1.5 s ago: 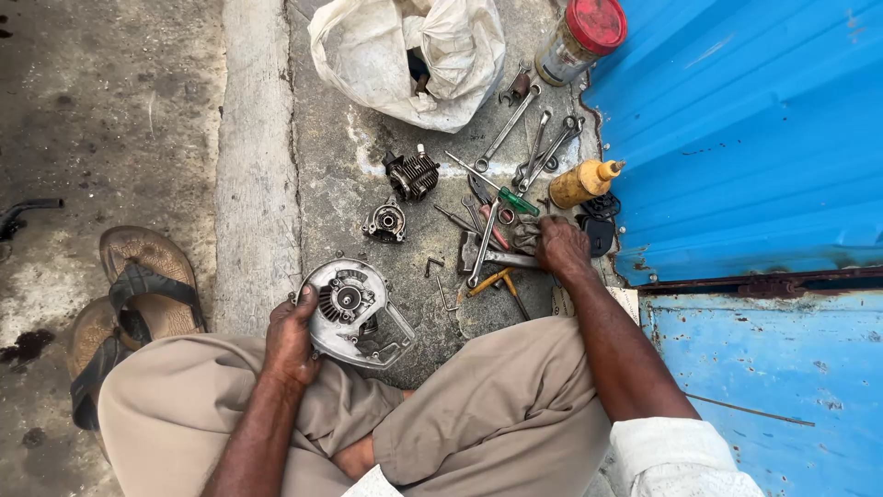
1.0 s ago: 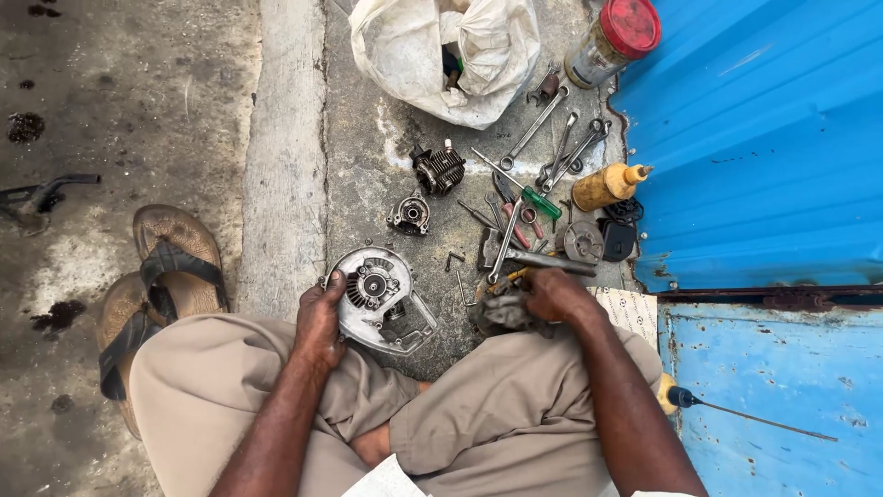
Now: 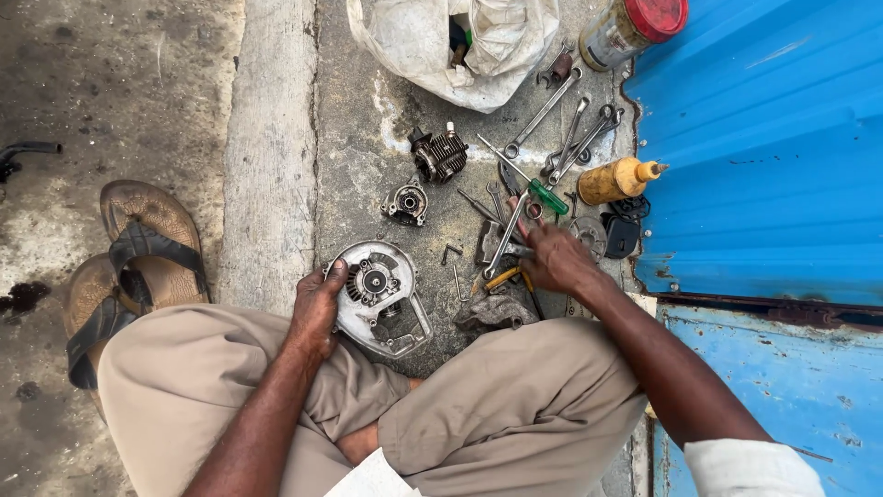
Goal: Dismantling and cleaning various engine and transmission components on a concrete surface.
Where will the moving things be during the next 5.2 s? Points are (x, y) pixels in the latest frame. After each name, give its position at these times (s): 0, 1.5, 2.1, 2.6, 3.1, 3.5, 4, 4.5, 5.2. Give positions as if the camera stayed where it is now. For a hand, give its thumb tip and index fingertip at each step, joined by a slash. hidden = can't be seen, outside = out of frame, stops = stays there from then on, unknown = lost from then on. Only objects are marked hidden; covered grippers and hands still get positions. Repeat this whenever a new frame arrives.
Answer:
silver crankcase housing: (378, 298) (384, 304) (383, 297) (384, 302) (383, 298) (385, 293) (377, 293) (377, 286) (392, 284)
dirty grey rag: (494, 312) (377, 272) (376, 264) (372, 261) (415, 234) (476, 311) (478, 313) stops
long silver ring spanner: (506, 235) (506, 235) (519, 267) (483, 201) stops
steel hammer: (505, 247) (505, 247) (529, 280) (537, 258) (521, 266) stops
left hand: (342, 264)/(354, 267) (356, 275)/(350, 261) (350, 270)/(345, 258) (352, 272)/(348, 260) (347, 266)/(361, 274) (340, 268)/(362, 277) (351, 269)/(364, 287) (378, 273)/(364, 251) (384, 278)/(352, 246)
right hand: (517, 264)/(530, 246) (506, 255)/(510, 227) (540, 281)/(536, 243) (502, 255)/(495, 220) (434, 246)/(425, 219) (478, 318)/(477, 290) (411, 298)/(412, 274) (390, 289)/(386, 272) (550, 225)/(567, 200)

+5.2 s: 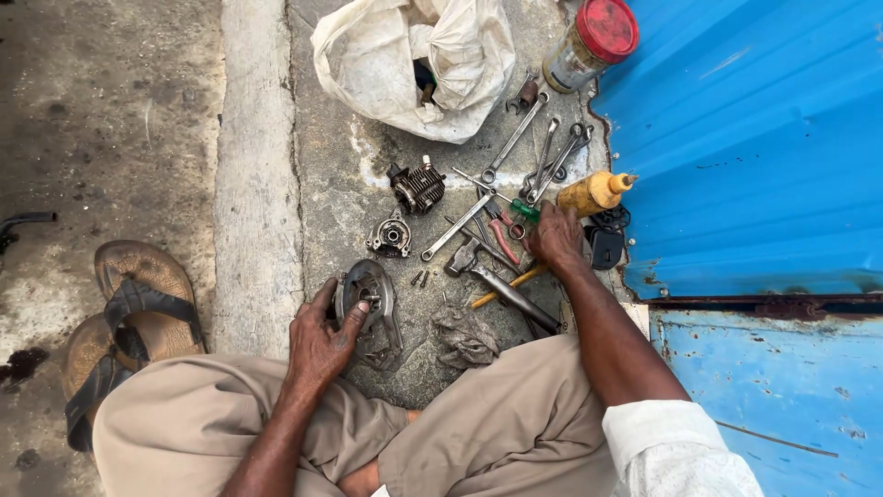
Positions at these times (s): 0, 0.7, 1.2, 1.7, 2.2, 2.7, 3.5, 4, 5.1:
green screwdriver handle: (526, 210) (555, 381) outside outside outside (648, 375) (629, 309) (496, 350) (501, 362)
steel screwdriver shaft: (481, 185) (459, 362) outside outside (645, 413) (513, 382) (473, 286) (425, 318) (492, 316)
left hand: (362, 306)/(331, 278) (498, 384)/(499, 341) outside outside outside (597, 411)/(595, 400) (466, 299)/(466, 293) (423, 297)/(423, 295) (469, 334)/(453, 316)
right hand: (529, 237)/(543, 212) (576, 382)/(564, 364) outside outside outside (659, 361)/(658, 344) (655, 308)/(657, 308) (504, 343)/(509, 337) (517, 318)/(509, 306)

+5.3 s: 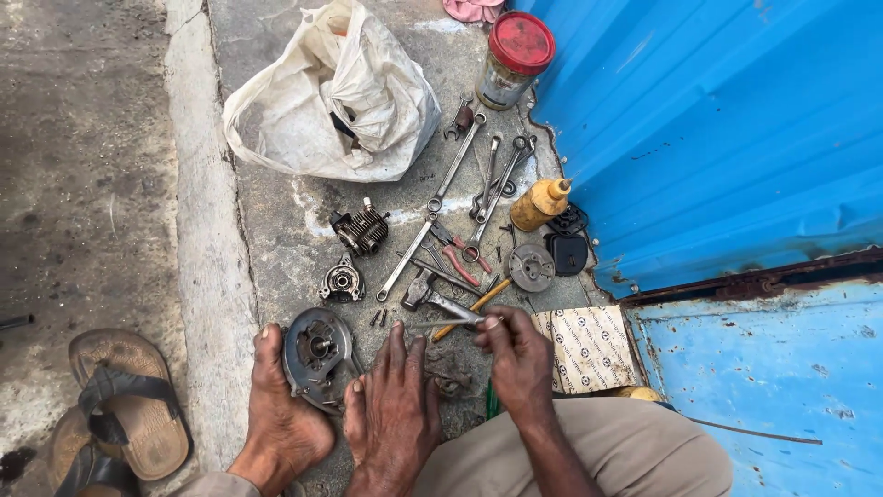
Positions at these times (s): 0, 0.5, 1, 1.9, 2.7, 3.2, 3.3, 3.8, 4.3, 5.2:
green screwdriver handle: (491, 400) (491, 400) (491, 400) (495, 401) (370, 325) (357, 339) (353, 342) (325, 342) (336, 364) (375, 376)
steel screwdriver shaft: (453, 322) (439, 270) (439, 270) (442, 269) (548, 337) (574, 362) (574, 365) (522, 337) (532, 355) (541, 378)
white tool sack: (333, 97) (333, 97) (305, 112) (366, 128) stops
left hand: (434, 385)/(419, 337) (348, 255)/(328, 216) (240, 162)/(236, 149) (493, 419)/(493, 422) (340, 324)/(360, 325) (320, 339)/(342, 340) (316, 342)/(338, 343) (298, 337)/(312, 324) (308, 362)/(325, 340) (335, 359)/(352, 332)
right hand: (486, 324)/(480, 315) (489, 287)/(504, 265) (357, 150)/(363, 133) (469, 286)/(458, 269) (553, 314)/(537, 302) (563, 335)/(550, 316) (563, 337)/(550, 318) (502, 313)/(494, 297) (503, 336)/(491, 318) (491, 367)/(483, 353)

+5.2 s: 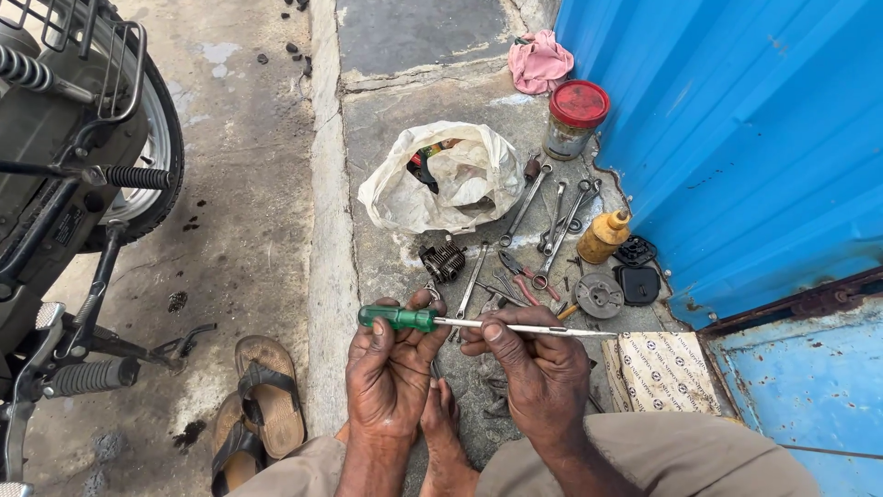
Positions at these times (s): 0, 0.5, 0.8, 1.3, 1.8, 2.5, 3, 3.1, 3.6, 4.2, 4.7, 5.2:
green screwdriver handle: (397, 319) (422, 328) (540, 311) (561, 330) (580, 349) stops
steel screwdriver shaft: (524, 329) (524, 327) (557, 262) (552, 297) stops
white tool sack: (441, 177) (441, 177) (441, 177) (430, 178) (450, 186) (467, 195) (446, 179) (448, 180) (467, 186) (472, 195) (472, 201) (487, 205)
thin metal punch rod: hidden hidden hidden hidden hidden hidden hidden hidden hidden (454, 181) (452, 186) (445, 224)
small metal piston: hidden hidden hidden hidden hidden hidden (415, 208) (423, 212) (452, 231) (435, 218) stops
left hand: (379, 322)/(394, 304) (403, 325)/(418, 317) (397, 298)/(393, 291) (379, 221)/(371, 194) (375, 188)/(370, 173) (377, 191)/(377, 179) (364, 182)/(364, 171) (365, 182)/(364, 172) (377, 194)/(374, 180) (382, 196)/(377, 183) (387, 206)/(380, 192) (418, 225)/(410, 201)
right hand: (494, 331)/(489, 321) (475, 326)/(474, 323) (546, 268)/(559, 279) (437, 232)/(420, 226) (502, 199)/(487, 194) (472, 203)/(469, 199) (426, 200)/(415, 185) (417, 198)/(405, 183) (459, 224)/(452, 221) (459, 173)/(449, 174) (458, 175)/(448, 176) (438, 223)/(431, 224)

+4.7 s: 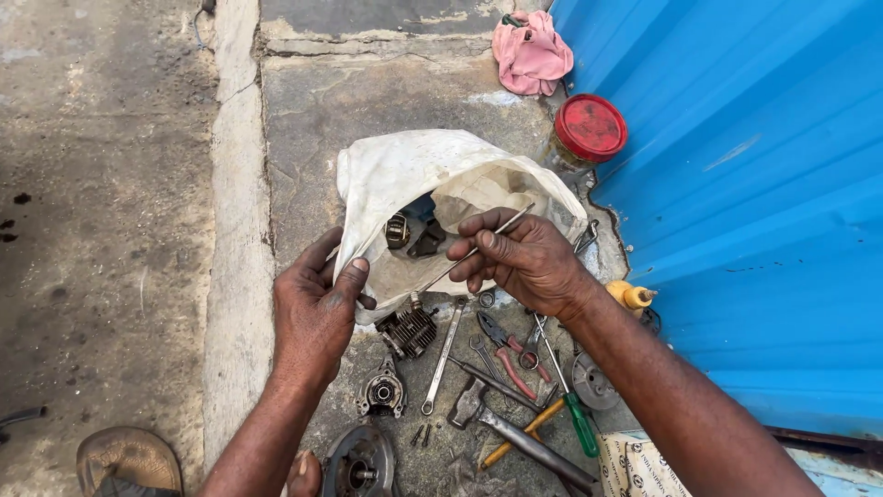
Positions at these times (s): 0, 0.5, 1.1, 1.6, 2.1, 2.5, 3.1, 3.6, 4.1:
steel hammer: (515, 433) (515, 433) (515, 433) (515, 433) (515, 426) (515, 449) outside (539, 495) outside
white tool sack: (453, 215) (494, 322) stops
thin metal punch rod: (476, 248) (468, 319) (450, 482) outside outside (428, 483) stops
left hand: (362, 267)/(343, 231) (445, 350)/(426, 296) (389, 463)/(403, 429) outside/(516, 491) (464, 495)/(480, 449) (489, 490)/(503, 461) outside/(497, 470) outside/(498, 473) (490, 493)/(501, 463)
right hand: (489, 235)/(467, 228) (461, 321)/(442, 310) outside/(492, 486) outside/(510, 496) (531, 459)/(540, 423) (515, 461)/(524, 440) (496, 478)/(499, 475) (525, 471)/(524, 475) outside/(562, 493)

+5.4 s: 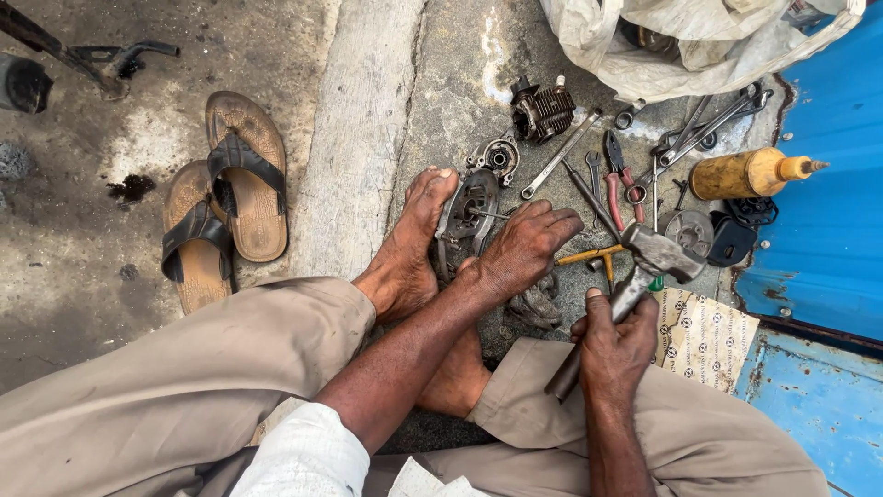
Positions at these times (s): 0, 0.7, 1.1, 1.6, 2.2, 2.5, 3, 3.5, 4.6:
steel hammer: (625, 294) (604, 290) (606, 289) (602, 290) (633, 289) (589, 288) (599, 277) (563, 268) (547, 268)
thin metal punch rod: (501, 217) (498, 219) (497, 216) (498, 219) (494, 214) (494, 217) (520, 237) (112, 159) (165, 168)
left hand: (553, 242)/(578, 222) (550, 241)/(574, 219) (552, 240)/(572, 221) (551, 240)/(573, 219) (546, 239)/(569, 221) (546, 241)/(564, 226) (590, 274)/(611, 253) (190, 121)/(207, 126) (235, 166)/(225, 175)
right hand: (590, 294)/(609, 299) (577, 297)/(598, 302) (576, 296)/(595, 297) (572, 287)/(591, 288) (587, 285)/(603, 288) (559, 293)/(582, 295) (579, 264)/(595, 264) (561, 259)/(578, 256) (590, 294)/(597, 282)

